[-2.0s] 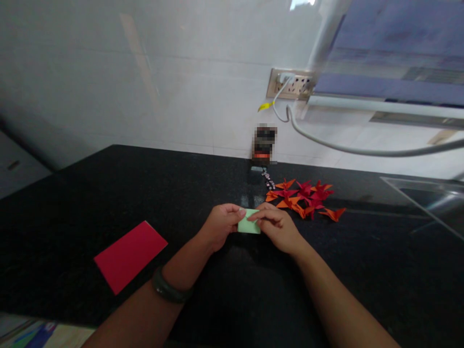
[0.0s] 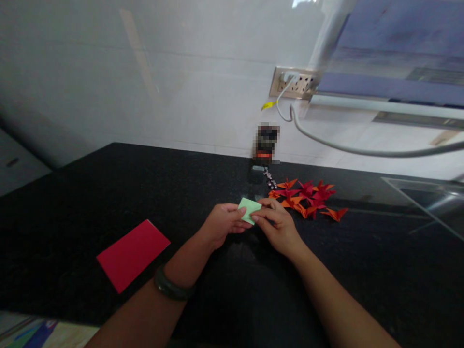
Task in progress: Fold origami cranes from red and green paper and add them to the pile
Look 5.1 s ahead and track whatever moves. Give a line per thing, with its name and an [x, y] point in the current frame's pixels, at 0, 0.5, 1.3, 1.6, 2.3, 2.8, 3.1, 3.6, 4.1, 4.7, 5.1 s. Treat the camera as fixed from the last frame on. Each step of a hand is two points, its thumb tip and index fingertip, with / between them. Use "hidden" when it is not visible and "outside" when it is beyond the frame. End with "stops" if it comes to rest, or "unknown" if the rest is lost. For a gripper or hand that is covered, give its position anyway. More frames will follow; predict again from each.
light green origami paper: [249, 210] [251, 211] [253, 217] [252, 212] [252, 206] [257, 208] [256, 210] [252, 212] [250, 219] [248, 220] [248, 222]
left hand: [251, 209]/[251, 213] [253, 215]/[256, 217] [253, 220]/[253, 226] [249, 210]/[247, 214] [254, 214]/[250, 206] [253, 211]/[251, 208] [251, 214]/[250, 198] [248, 206]/[245, 211] [249, 204]/[249, 211] [250, 206]/[247, 213] [249, 208]/[249, 213]
right hand: [255, 217]/[250, 219] [259, 212]/[257, 217] [253, 212]/[255, 220] [256, 214]/[256, 216] [259, 214]/[257, 216] [256, 215]/[260, 204] [253, 219]/[258, 222] [250, 217]/[252, 207] [259, 215]/[252, 214] [255, 222]/[247, 222] [256, 211]/[254, 212]

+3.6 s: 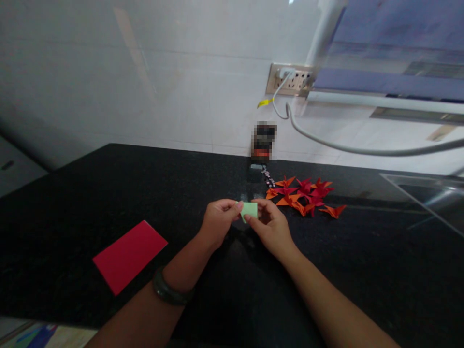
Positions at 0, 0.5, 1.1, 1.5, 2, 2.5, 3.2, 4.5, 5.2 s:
light green origami paper: [249, 211] [248, 218] [245, 219] [246, 221] [245, 223] [247, 221] [248, 213] [252, 215] [252, 219]
left hand: [245, 205]/[243, 210] [247, 203]/[247, 209] [248, 205]/[245, 212] [247, 207]/[246, 212] [243, 207]/[243, 215] [245, 209]/[246, 214] [257, 214]/[255, 208] [251, 212]/[246, 208] [252, 211]/[250, 214]
right hand: [248, 216]/[249, 206] [256, 213]/[249, 213] [252, 221]/[244, 221] [254, 210]/[252, 211] [244, 217]/[249, 228] [243, 220]/[247, 231] [252, 211]/[251, 218] [253, 214]/[252, 208] [256, 214]/[252, 211]

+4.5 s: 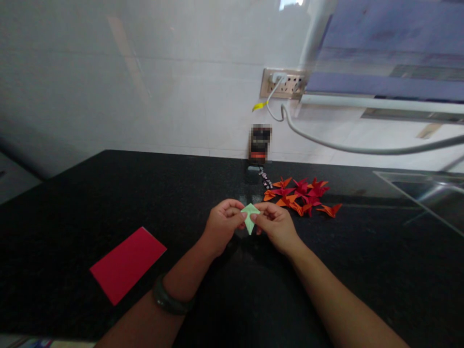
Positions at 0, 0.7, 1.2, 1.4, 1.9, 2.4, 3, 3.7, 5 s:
left hand: [249, 214]/[244, 211] [250, 213]/[248, 216] [247, 213]/[247, 220] [252, 215]/[250, 215] [244, 211]/[244, 210] [249, 209]/[249, 212] [250, 214]/[247, 212] [249, 209]/[247, 217] [253, 219]/[251, 216]
right hand: [251, 216]/[250, 210] [254, 216]/[250, 214] [249, 215]/[251, 221] [252, 210]/[253, 217] [254, 209]/[254, 215] [254, 215]/[255, 214] [251, 216]/[249, 213] [256, 216]/[252, 217] [254, 208]/[253, 211]

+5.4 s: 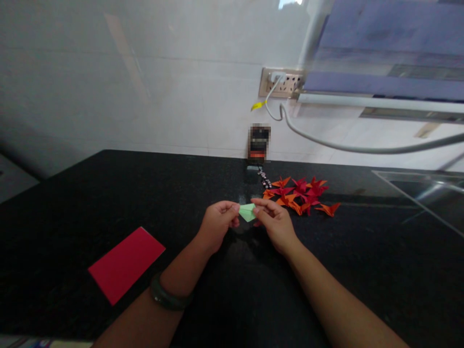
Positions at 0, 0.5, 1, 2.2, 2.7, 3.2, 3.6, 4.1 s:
left hand: [242, 207]/[241, 210] [249, 214]/[247, 211] [242, 215]/[247, 211] [249, 212]/[252, 212] [249, 211]/[253, 213] [248, 210]/[253, 212] [248, 212]/[252, 213] [249, 213]/[249, 215]
right hand: [253, 210]/[251, 202] [248, 213]/[250, 212] [253, 210]/[252, 217] [255, 210]/[249, 202] [251, 211]/[243, 201] [250, 212]/[243, 203] [251, 211]/[245, 206] [255, 207]/[255, 206]

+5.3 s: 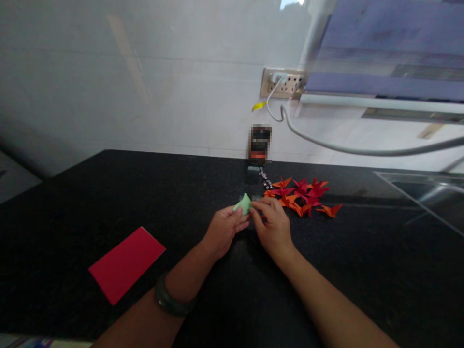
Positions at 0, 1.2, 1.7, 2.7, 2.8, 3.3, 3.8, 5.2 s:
light green origami paper: [244, 204] [245, 208] [246, 210] [248, 212] [249, 212] [244, 209] [248, 216] [245, 212]
left hand: [245, 208]/[251, 206] [250, 215]/[254, 207] [247, 215]/[252, 205] [242, 217]/[251, 206] [241, 219]/[252, 207] [248, 211]/[251, 209] [243, 214]/[246, 219] [244, 205]/[248, 209]
right hand: [255, 209]/[249, 205] [255, 210]/[248, 207] [252, 208]/[250, 212] [251, 211]/[250, 215] [251, 210]/[252, 216] [248, 219]/[250, 225] [246, 215]/[249, 223] [244, 217]/[251, 217]

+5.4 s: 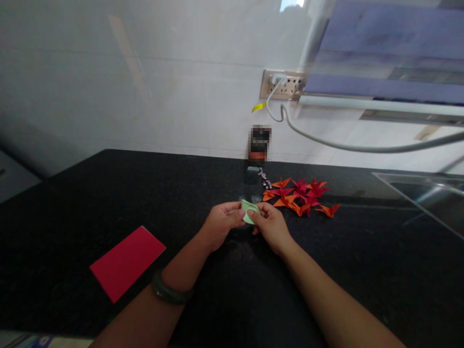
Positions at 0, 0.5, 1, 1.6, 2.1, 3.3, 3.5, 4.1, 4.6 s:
light green origami paper: [249, 212] [243, 210] [241, 214] [249, 220] [248, 212] [246, 218] [244, 220] [245, 221] [247, 223]
left hand: [247, 212]/[251, 207] [243, 206]/[244, 213] [240, 205]/[241, 215] [248, 209]/[243, 215] [246, 211]/[245, 208] [246, 207]/[245, 209] [245, 206]/[249, 207] [247, 208]/[251, 212] [249, 211]/[253, 215]
right hand: [249, 210]/[251, 212] [241, 218]/[240, 214] [245, 211]/[245, 219] [255, 208]/[257, 218] [252, 211]/[254, 214] [251, 212]/[248, 215] [251, 213]/[248, 216] [253, 210]/[248, 213] [254, 208]/[250, 210]

